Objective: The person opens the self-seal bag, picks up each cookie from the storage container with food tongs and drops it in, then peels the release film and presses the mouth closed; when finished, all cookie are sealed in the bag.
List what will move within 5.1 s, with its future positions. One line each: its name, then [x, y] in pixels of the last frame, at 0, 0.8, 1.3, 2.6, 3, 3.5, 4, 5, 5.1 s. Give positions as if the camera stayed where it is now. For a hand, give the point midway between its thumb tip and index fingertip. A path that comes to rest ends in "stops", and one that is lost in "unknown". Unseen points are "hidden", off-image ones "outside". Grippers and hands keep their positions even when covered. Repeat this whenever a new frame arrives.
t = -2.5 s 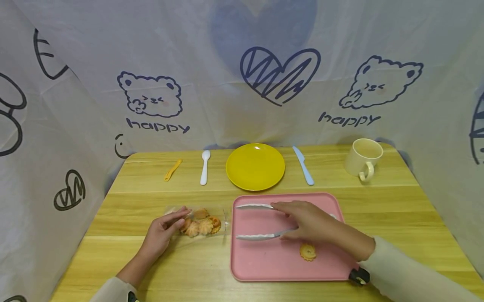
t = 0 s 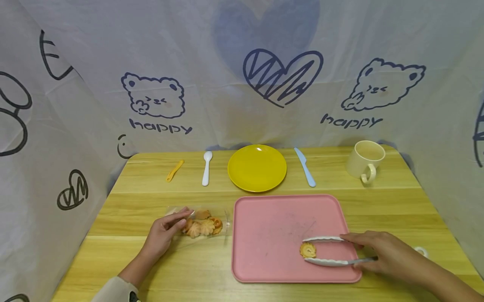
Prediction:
white-tipped metal food tongs: [358, 251] [324, 229] [291, 215] [235, 214] [234, 215] [246, 212] [269, 215] [341, 232] [348, 233]
round golden cookie: [308, 250] [278, 231] [249, 220] [197, 223] stops
right hand: [337, 245] [307, 224] [277, 212] [227, 212] [227, 213] [240, 211] [259, 211] [326, 221] [333, 223]

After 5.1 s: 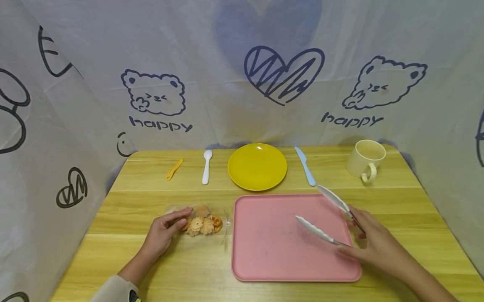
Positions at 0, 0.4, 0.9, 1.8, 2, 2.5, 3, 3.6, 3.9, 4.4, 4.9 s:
white-tipped metal food tongs: [349, 231] [380, 238] [410, 246] stops
left hand: [190, 212] [190, 211] [190, 211] [190, 211] [190, 211] [192, 211] [195, 215] [199, 210] [215, 195] [220, 200] [220, 200]
right hand: [334, 221] [365, 224] [398, 227] [403, 225] [402, 225] [390, 215] [318, 200] [240, 201] [224, 198] [226, 199] [223, 202]

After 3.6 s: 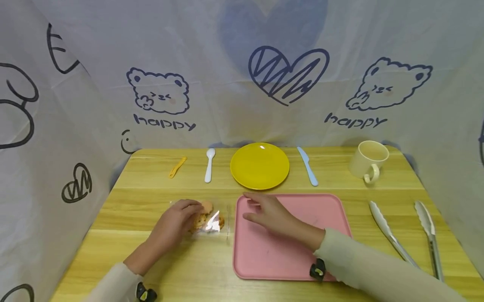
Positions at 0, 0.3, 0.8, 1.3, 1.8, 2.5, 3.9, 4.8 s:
left hand: [202, 208] [218, 194] [222, 199] stops
right hand: [242, 200] [227, 197] [228, 197] [225, 200] [223, 200] [224, 200] [226, 201] [230, 203]

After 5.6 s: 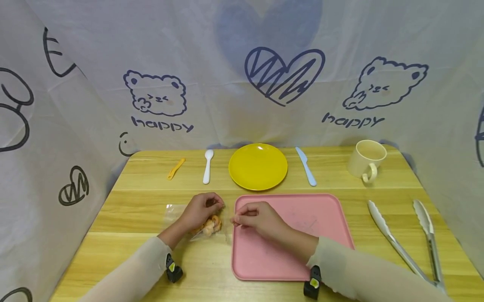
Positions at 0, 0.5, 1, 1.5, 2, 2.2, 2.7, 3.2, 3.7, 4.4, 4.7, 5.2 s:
thin clear release film strip: [230, 225] [235, 231] [234, 242] [243, 250] [297, 258] [329, 259] [368, 247] [367, 239] [366, 234] stops
right hand: [233, 215] [244, 221] [248, 239] [260, 241] [302, 230] [330, 224] [360, 215] [351, 207] [349, 204] [354, 194] [354, 190] [303, 205]

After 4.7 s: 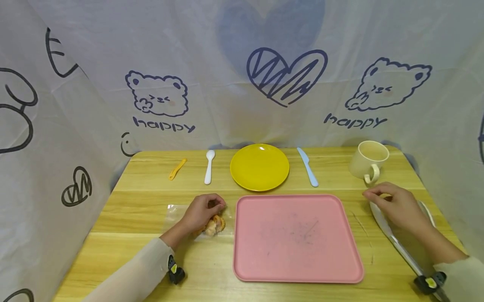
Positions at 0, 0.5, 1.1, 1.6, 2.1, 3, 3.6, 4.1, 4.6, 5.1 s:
clear self-seal bag of cookies: [203, 224] [203, 224] [203, 224] [203, 224] [204, 220] [201, 212] [205, 213] stops
left hand: [225, 202] [225, 202] [224, 202] [222, 199] [212, 192] [175, 184] [174, 191] [186, 195] [180, 187] [183, 190]
right hand: [356, 191] [305, 206] [229, 228] [215, 238] [216, 231] [219, 204] [223, 197] [226, 194] [230, 188] [230, 191]

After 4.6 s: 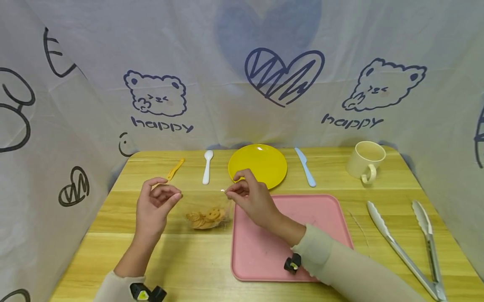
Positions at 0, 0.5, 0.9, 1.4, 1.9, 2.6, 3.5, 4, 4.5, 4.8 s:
clear self-seal bag of cookies: [205, 211] [206, 211] [206, 211] [206, 213] [207, 216] [206, 215] [203, 223] [200, 241] stops
left hand: [178, 186] [181, 189] [177, 187] [203, 191] [209, 202] [193, 202] [182, 200] [184, 208] [189, 205] [191, 203]
right hand: [228, 187] [228, 190] [230, 192] [218, 195] [208, 202] [224, 197] [224, 200] [221, 211] [222, 205] [221, 200]

